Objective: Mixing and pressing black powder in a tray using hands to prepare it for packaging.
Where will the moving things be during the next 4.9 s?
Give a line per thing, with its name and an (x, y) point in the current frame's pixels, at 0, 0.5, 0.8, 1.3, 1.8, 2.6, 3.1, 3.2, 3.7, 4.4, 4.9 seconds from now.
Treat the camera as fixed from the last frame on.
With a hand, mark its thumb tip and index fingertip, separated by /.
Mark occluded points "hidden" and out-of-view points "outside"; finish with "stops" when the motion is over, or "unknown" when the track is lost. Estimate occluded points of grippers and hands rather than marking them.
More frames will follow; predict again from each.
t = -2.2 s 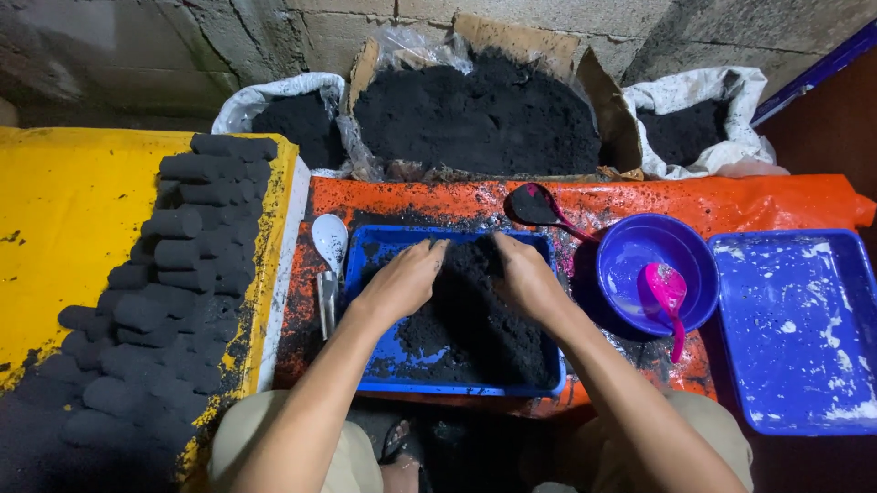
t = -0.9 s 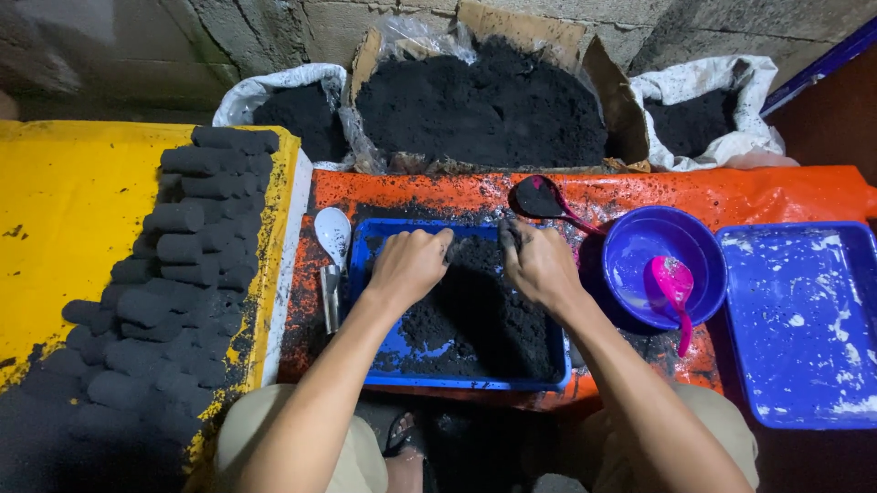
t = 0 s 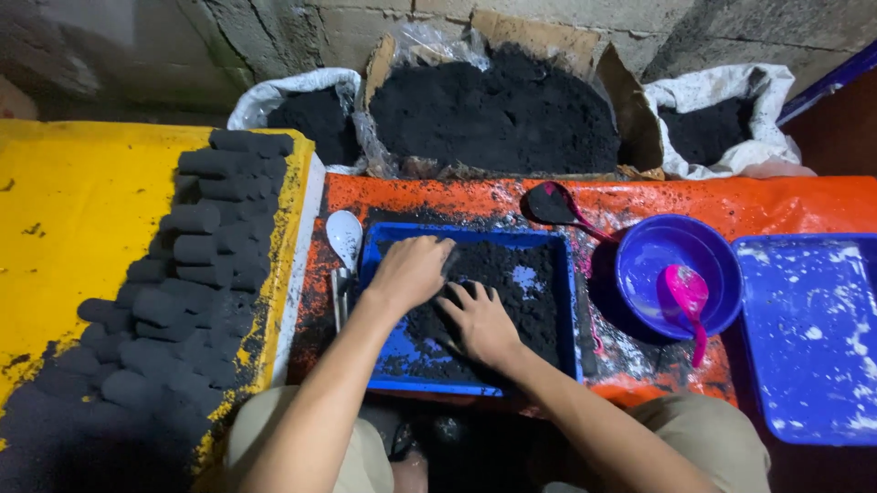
damp black powder mixture: (480, 304) (490, 307) (504, 302) (498, 306) (484, 317) (487, 319) (478, 312) (479, 312) (480, 319) (491, 313) (491, 310)
left hand: (435, 265)/(448, 246) (493, 367)/(462, 291) (516, 366)/(530, 303) (502, 336)/(494, 345) (451, 380)/(459, 299) (463, 390)/(451, 283) (466, 364)/(465, 298) (472, 351)/(471, 295) (455, 324)/(469, 299) (442, 295)/(446, 272) (423, 308)/(429, 268)
right hand: (448, 343)/(441, 303) (512, 284)/(513, 260) (524, 257)/(523, 244) (512, 277)/(511, 260) (531, 353)/(530, 301) (512, 392)/(539, 303) (478, 381)/(490, 284) (477, 374)/(482, 286) (505, 333)/(492, 307) (524, 286)/(517, 260) (516, 274)/(513, 250)

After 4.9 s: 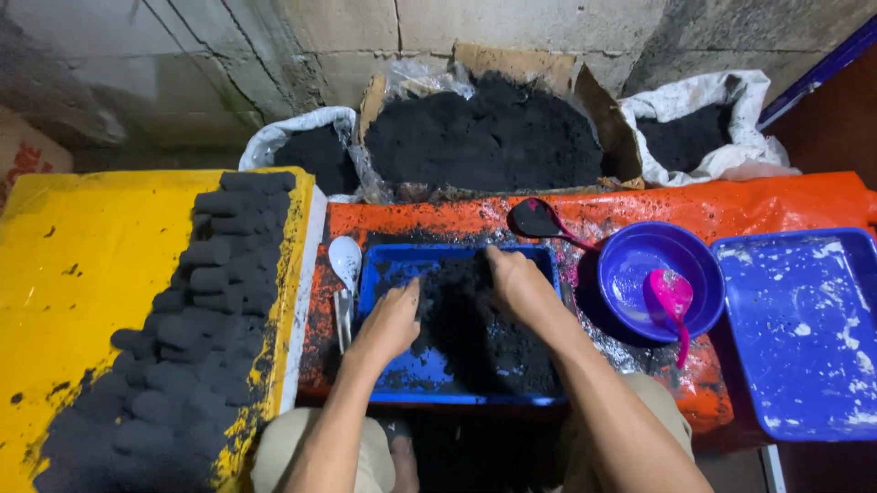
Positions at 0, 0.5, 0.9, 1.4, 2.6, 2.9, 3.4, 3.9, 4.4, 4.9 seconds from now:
left hand: (408, 322)/(414, 285) (428, 280)/(436, 252) (427, 286)/(438, 267) (431, 281)/(438, 267) (448, 316)/(427, 264) (457, 334)/(451, 287) (459, 300)/(455, 277) (432, 302)/(456, 263) (440, 299)/(456, 273) (441, 292)/(447, 286)
right hand: (493, 286)/(490, 265) (476, 290)/(479, 252) (501, 301)/(481, 269) (490, 292)/(492, 277) (479, 304)/(484, 262) (486, 306)/(486, 281) (497, 284)/(498, 290) (502, 307)/(496, 263) (490, 303)/(480, 273) (507, 306)/(501, 261)

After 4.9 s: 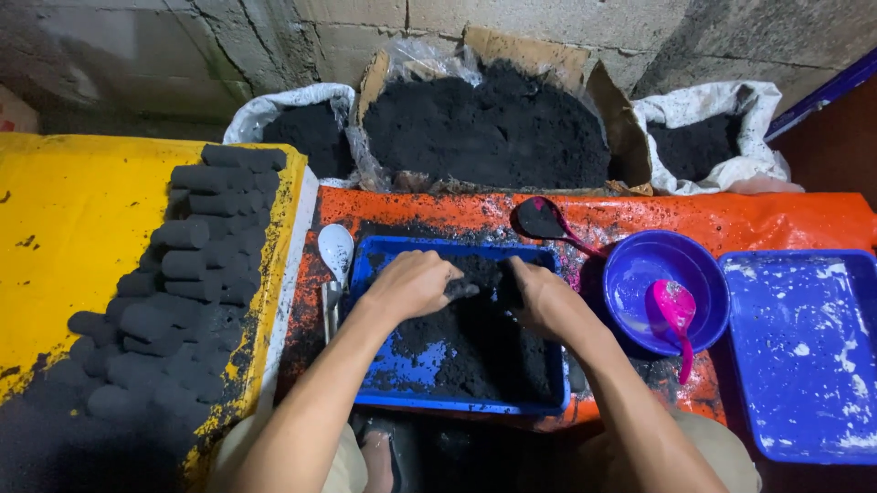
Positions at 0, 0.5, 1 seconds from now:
left hand: (442, 294)/(448, 288) (443, 287)/(451, 264) (443, 289)/(446, 285)
right hand: (513, 314)/(509, 265) (504, 297)/(502, 267) (505, 286)/(508, 291)

